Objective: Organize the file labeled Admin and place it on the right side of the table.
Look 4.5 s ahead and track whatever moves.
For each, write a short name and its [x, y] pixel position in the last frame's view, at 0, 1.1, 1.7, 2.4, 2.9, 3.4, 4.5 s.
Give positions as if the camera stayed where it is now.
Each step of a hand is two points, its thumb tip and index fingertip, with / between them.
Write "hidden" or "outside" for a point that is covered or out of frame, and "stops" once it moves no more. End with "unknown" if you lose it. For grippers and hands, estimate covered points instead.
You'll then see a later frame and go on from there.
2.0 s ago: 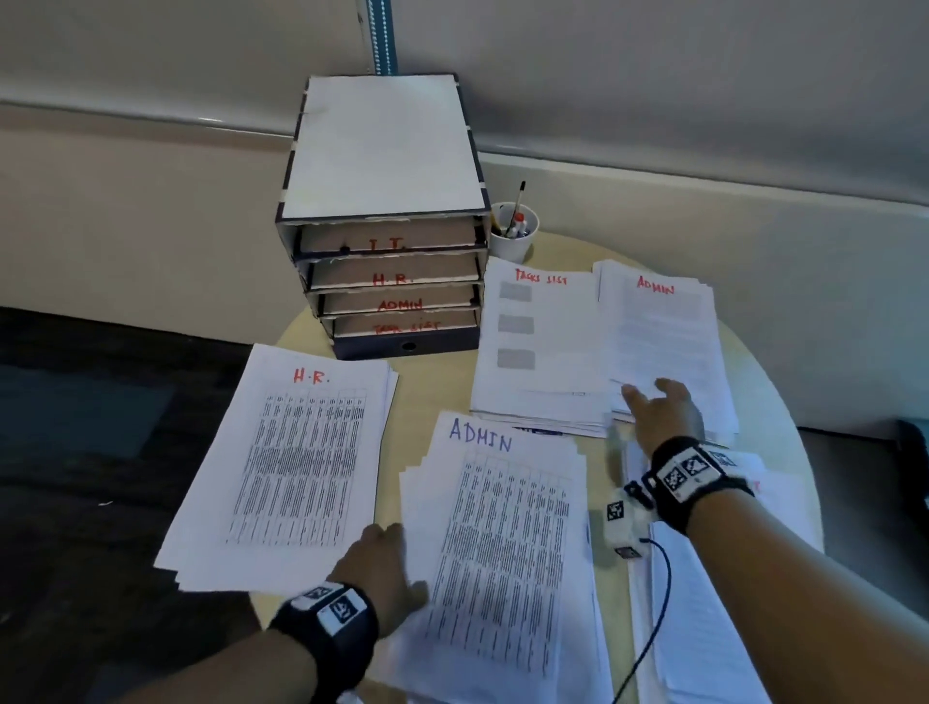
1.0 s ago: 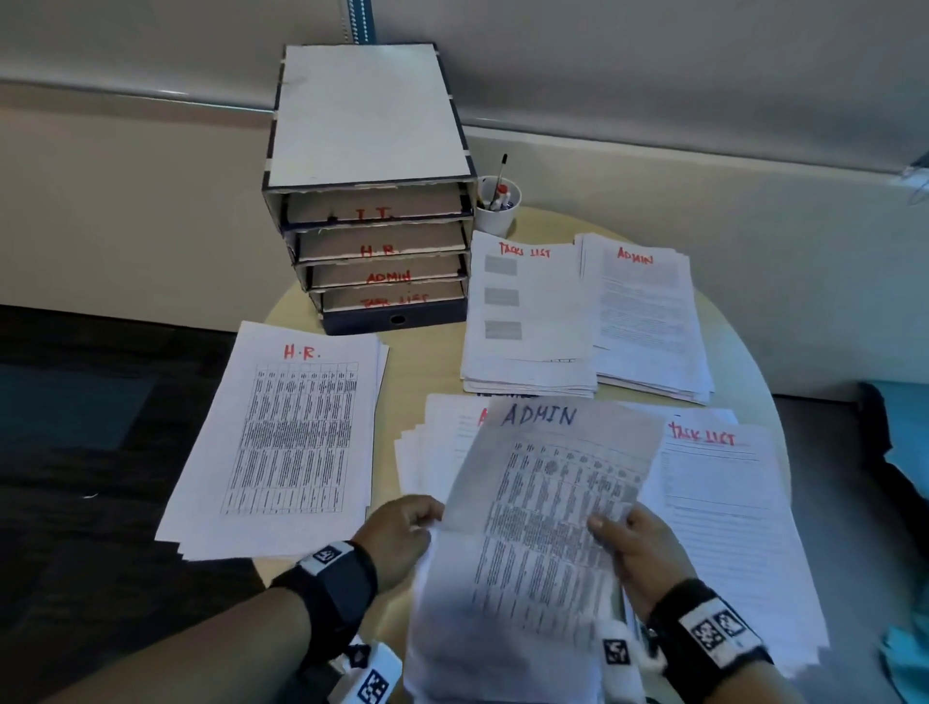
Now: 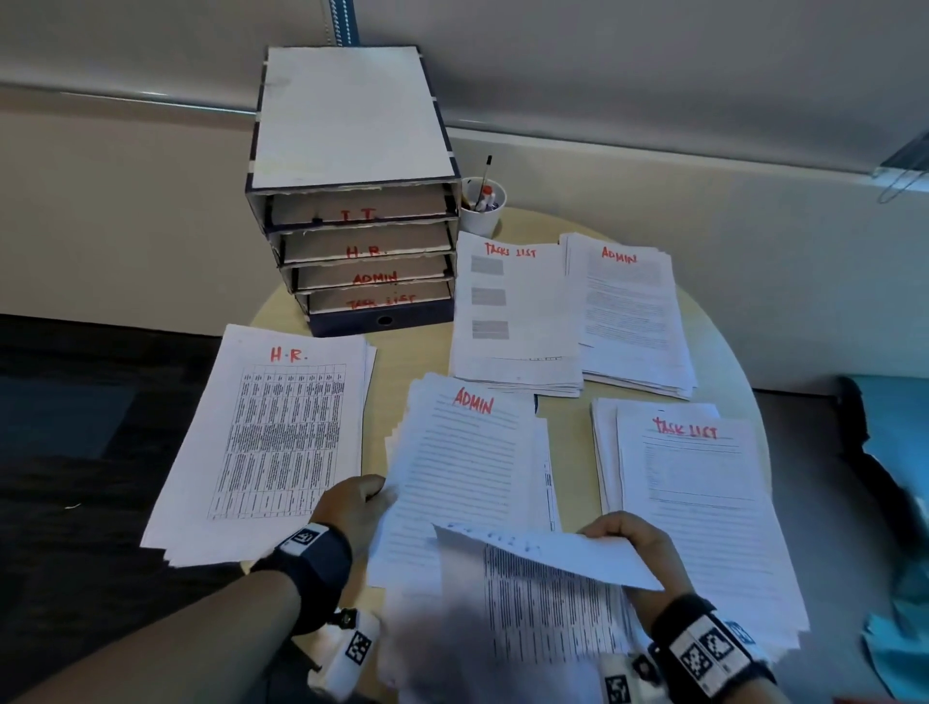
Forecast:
ADMIN sheets with blue heading and printed table: [544, 602] [544, 602] [535, 606] [540, 583] [525, 560] [529, 595] [550, 552]
left hand: [391, 489]/[370, 514] [409, 510]/[395, 496] [397, 503]/[402, 498] [440, 515]/[395, 469] [418, 472]/[398, 472] [384, 457]/[390, 469] [395, 487]/[375, 495]
right hand: [600, 535]/[593, 541] [611, 557]/[599, 545] [589, 541]/[579, 538] [582, 549]/[619, 505] [566, 526]/[575, 500] [583, 543]/[578, 530] [592, 526]/[629, 472]

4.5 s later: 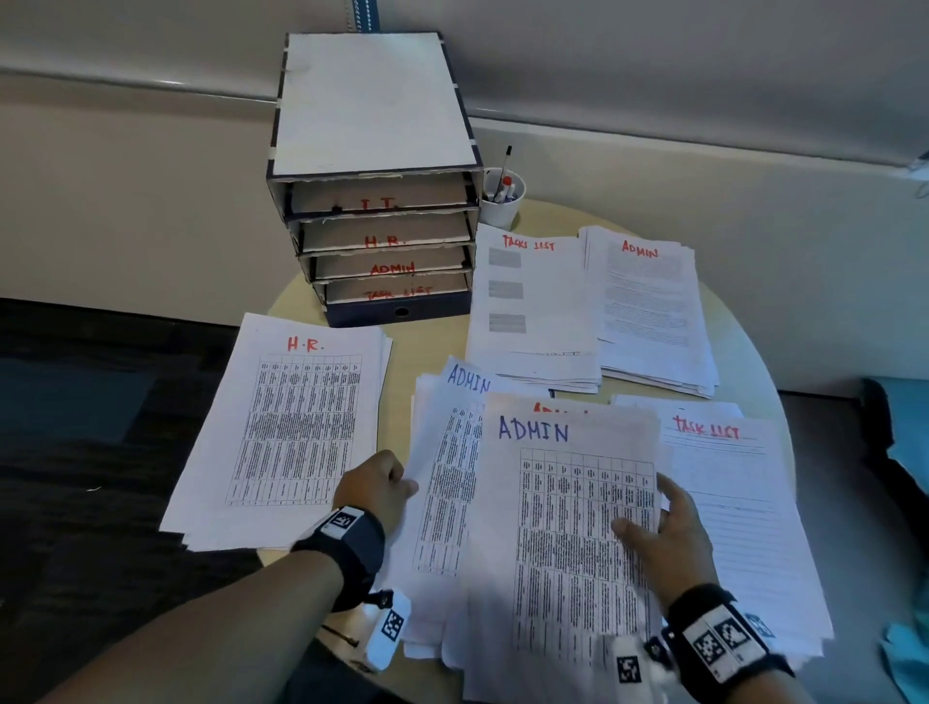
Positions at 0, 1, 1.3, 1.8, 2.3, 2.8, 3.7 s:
ADMIN sheets with blue heading and printed table: [566, 549] [567, 552] [580, 563] [578, 556] [555, 535] [535, 471] [514, 455]
TASKS LIST sheets with dense printed table: hidden [450, 495] [450, 495] [444, 491] [428, 428] hidden hidden
left hand: [411, 479]/[390, 486] [436, 502]/[414, 478] [418, 488]/[408, 459] [398, 470]/[386, 486] [449, 509]/[474, 439] [453, 444]/[459, 435] [515, 422]/[515, 422]
right hand: [611, 523]/[650, 470] [620, 511]/[625, 490] [626, 530]/[627, 501] [631, 554]/[621, 542] [617, 515]/[615, 491] [597, 453]/[593, 427] [580, 437]/[573, 441]

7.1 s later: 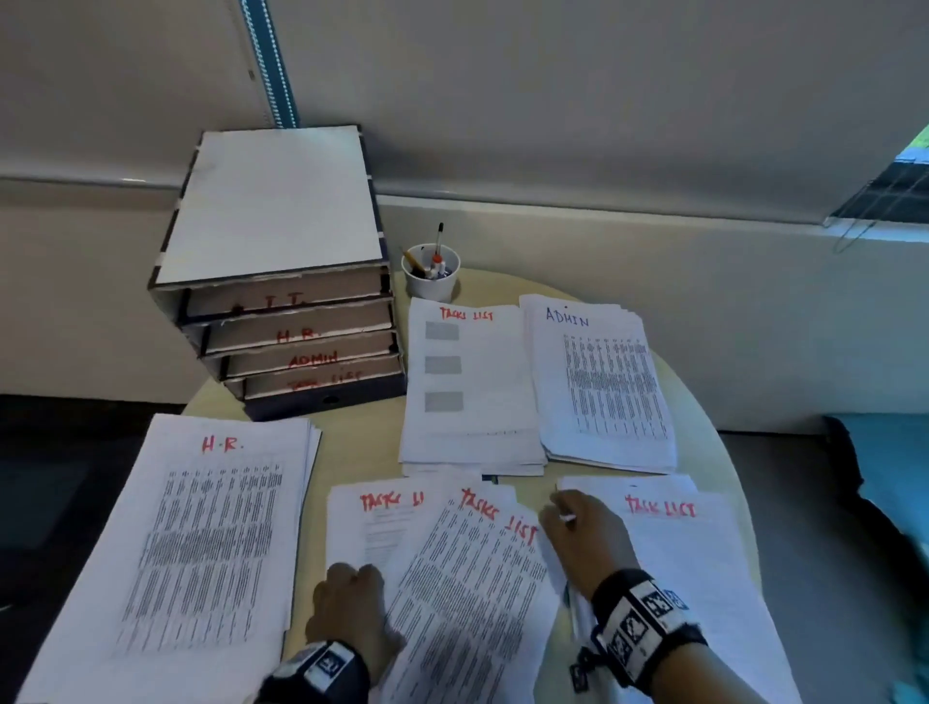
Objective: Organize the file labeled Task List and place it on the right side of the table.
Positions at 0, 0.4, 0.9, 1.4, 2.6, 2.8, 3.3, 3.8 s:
TASKS LIST sheets with dense printed table: hidden [450, 610] [515, 657] outside [459, 702] outside outside [525, 689]
I.T. sheets with printed text: hidden hidden hidden hidden hidden outside outside [308, 677]

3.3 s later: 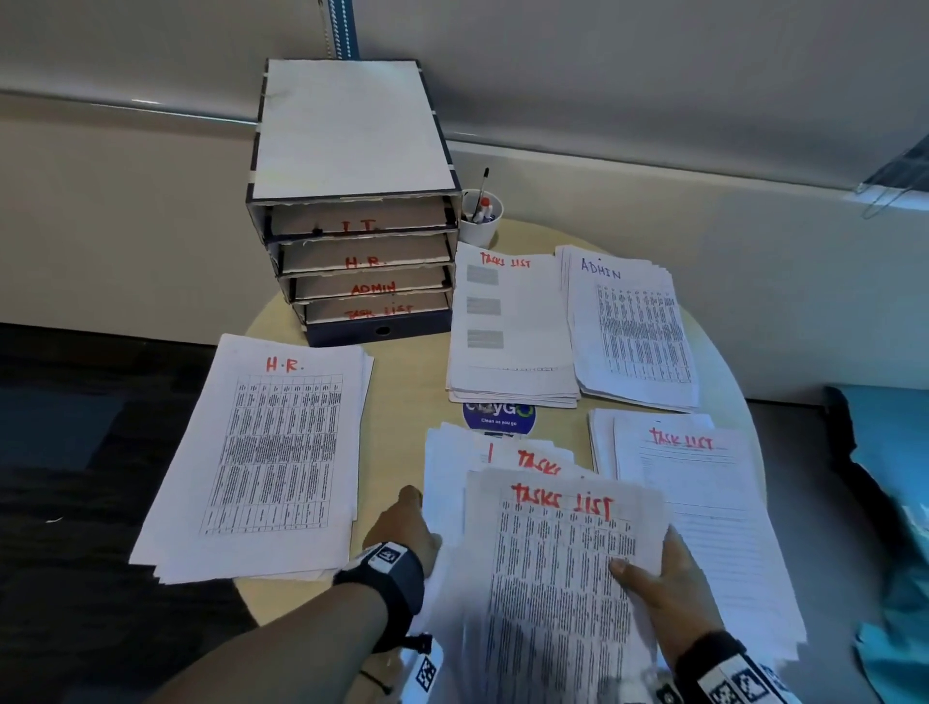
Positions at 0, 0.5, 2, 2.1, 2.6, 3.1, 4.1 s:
TASKS LIST sheets with dense printed table: [563, 595] [565, 572] [564, 505] [608, 502] [676, 528] [657, 516] [568, 439]
I.T. sheets with printed text: [447, 494] [444, 497] [465, 517] stops
left hand: [434, 530]/[418, 509] [393, 489]/[390, 483] [512, 470]/[500, 462] [485, 472]/[461, 469] [410, 524]/[371, 456] [416, 502]/[391, 458] [517, 448]/[514, 429]
right hand: [610, 568]/[623, 521] [620, 542]/[618, 530] [621, 547]/[614, 524] [667, 541]/[658, 522] [725, 559]/[762, 532] [726, 545]/[720, 545] [626, 520]/[620, 507]

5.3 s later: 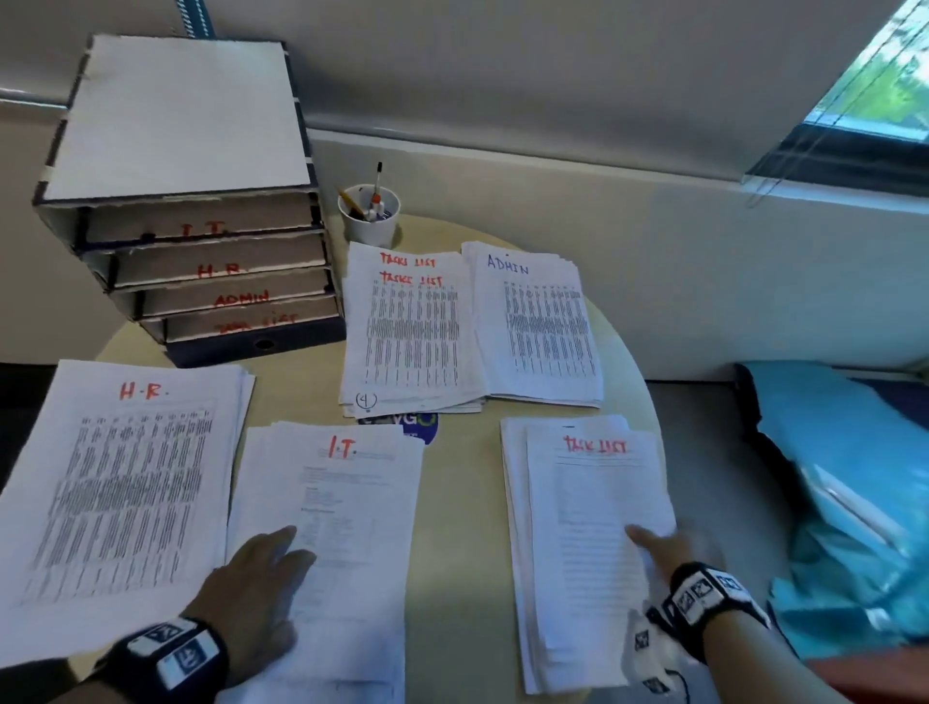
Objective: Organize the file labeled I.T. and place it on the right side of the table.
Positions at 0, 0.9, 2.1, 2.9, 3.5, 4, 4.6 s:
TASK LIST lined form sheet: [598, 534] [530, 576] [409, 520] [279, 481] [185, 454] [133, 444] [116, 433]
TASKS LIST sheets with faint print: hidden [628, 477] [579, 473] [461, 543] [432, 572] [435, 571] [478, 382]
I.T. lined form sheets: hidden hidden hidden [283, 425] [262, 455] [269, 483] [271, 513]
left hand: [302, 621]/[315, 541] [453, 502]/[437, 505] [363, 469]/[383, 468] [306, 461]/[321, 466] [312, 506]/[313, 480] [257, 486]/[267, 474] [216, 516]/[226, 498]
right hand: [620, 533]/[655, 536] [566, 507]/[558, 515] [639, 485]/[630, 477] [539, 532]/[538, 522] [498, 556]/[494, 535] [513, 557]/[510, 541] [532, 423]/[531, 417]

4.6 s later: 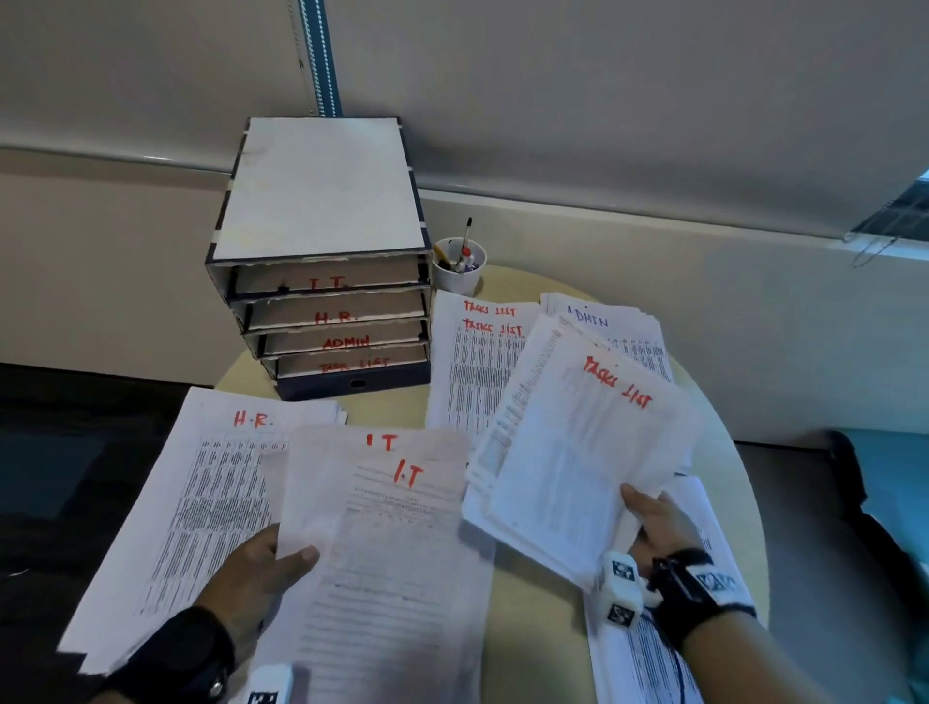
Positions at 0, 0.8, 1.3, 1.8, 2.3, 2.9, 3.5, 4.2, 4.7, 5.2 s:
TASK LIST lined form sheet: [273, 479] [278, 444] [341, 480] [411, 547] [418, 539] [471, 497] [495, 407] [497, 415] stops
TASKS LIST sheets with faint print: [581, 450] [473, 370] stops
I.T. lined form sheets: [385, 566] [401, 522] [473, 548] [672, 611] [677, 605] stops
I.T. sheets with printed text: [475, 586] [475, 586] [475, 586] [475, 586] [475, 586] [475, 586] [475, 586] [399, 681] outside hidden
left hand: [316, 553]/[324, 536] [354, 520]/[351, 495] [394, 540]/[382, 552] [371, 535]/[375, 519] [412, 530]/[426, 520] [393, 482]/[399, 455] [386, 596]/[336, 521] [369, 579]/[365, 567] [352, 559]/[383, 545] [380, 502]/[350, 542]
right hand: [621, 490]/[618, 483] [507, 463]/[488, 481] [536, 548]/[534, 546] [707, 624]/[723, 623] [569, 584]/[602, 541] [541, 549]/[534, 528] [546, 453]/[574, 455] [522, 619]/[521, 615] [567, 647]/[548, 620] [601, 561]/[586, 540]

